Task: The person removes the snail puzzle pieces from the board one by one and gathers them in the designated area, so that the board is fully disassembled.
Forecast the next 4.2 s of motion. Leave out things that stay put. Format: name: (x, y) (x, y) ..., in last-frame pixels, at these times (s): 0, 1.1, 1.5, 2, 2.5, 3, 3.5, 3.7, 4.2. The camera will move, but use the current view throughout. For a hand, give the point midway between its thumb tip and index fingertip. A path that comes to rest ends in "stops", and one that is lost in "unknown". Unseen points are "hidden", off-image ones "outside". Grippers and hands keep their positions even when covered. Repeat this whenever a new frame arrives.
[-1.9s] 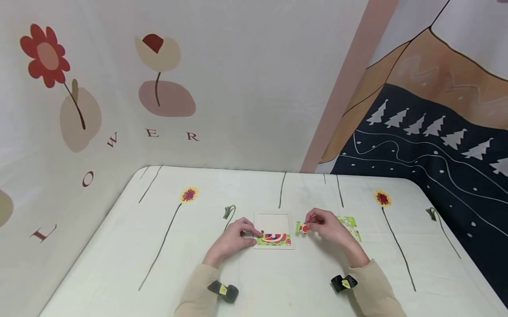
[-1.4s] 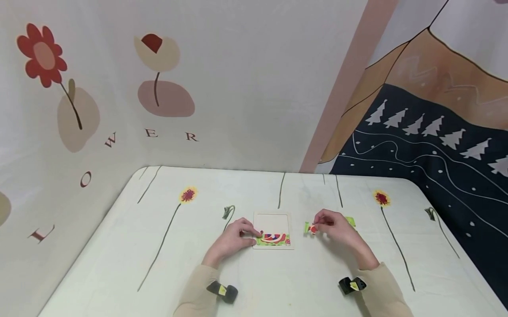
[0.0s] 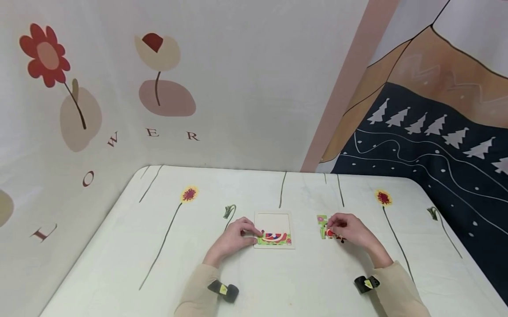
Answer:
left hand: (252, 239) (252, 239) (255, 239) (263, 239) stops
right hand: (323, 228) (322, 227) (311, 226) (296, 229) (285, 232) stops

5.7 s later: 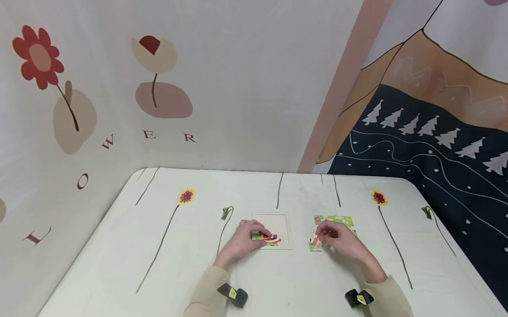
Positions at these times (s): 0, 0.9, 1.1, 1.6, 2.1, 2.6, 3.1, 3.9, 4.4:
green and pink puzzle corner piece with snail tail: (315, 244) (333, 247) (337, 247) (346, 248) (354, 249) stops
right hand: (311, 237) (329, 239) (332, 239) (341, 240) (349, 242) (353, 242) (352, 242) (352, 242) (348, 240)

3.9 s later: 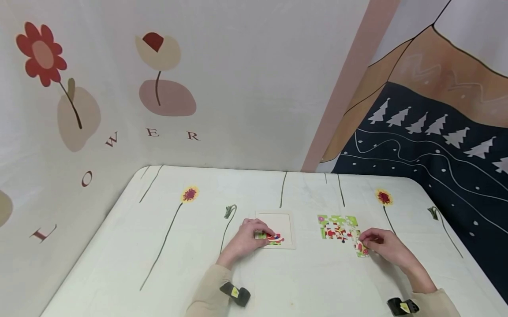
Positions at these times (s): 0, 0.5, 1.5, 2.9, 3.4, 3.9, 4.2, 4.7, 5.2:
puzzle edge piece with striped snail shell: (275, 240) (275, 240) (275, 240) (275, 240) (274, 238) (273, 238) (274, 238) (278, 237) (288, 238)
right hand: (356, 242) (352, 240) (315, 232) (280, 233) (275, 236) (274, 235) (273, 234) (278, 232) (287, 233)

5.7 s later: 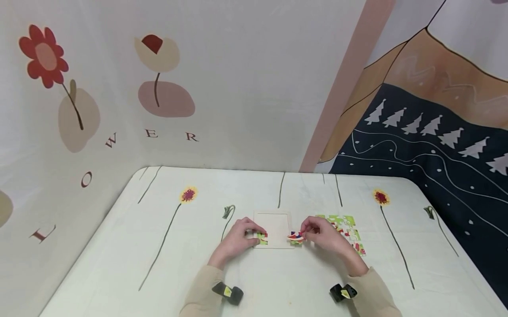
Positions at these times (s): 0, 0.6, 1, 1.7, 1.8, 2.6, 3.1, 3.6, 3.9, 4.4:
puzzle edge piece with striped snail shell: (296, 238) (311, 240) (321, 242) (337, 245) (339, 245) (342, 248) stops
right hand: (296, 234) (311, 236) (321, 238) (336, 242) (338, 242) (341, 244) (341, 245) (342, 244) (339, 243) (314, 241)

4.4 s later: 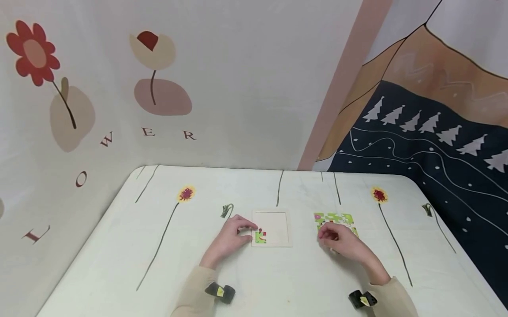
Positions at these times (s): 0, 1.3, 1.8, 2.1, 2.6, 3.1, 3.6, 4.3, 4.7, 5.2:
green puzzle corner piece with dark red tabs: (260, 237) (260, 237) (260, 237) (260, 237) (260, 237) (261, 237) (270, 233) (301, 232) (319, 233) (327, 240)
right hand: (313, 240) (269, 237) (262, 233) (258, 235) (258, 236) (258, 235) (266, 230) (298, 230) (316, 230) (325, 237)

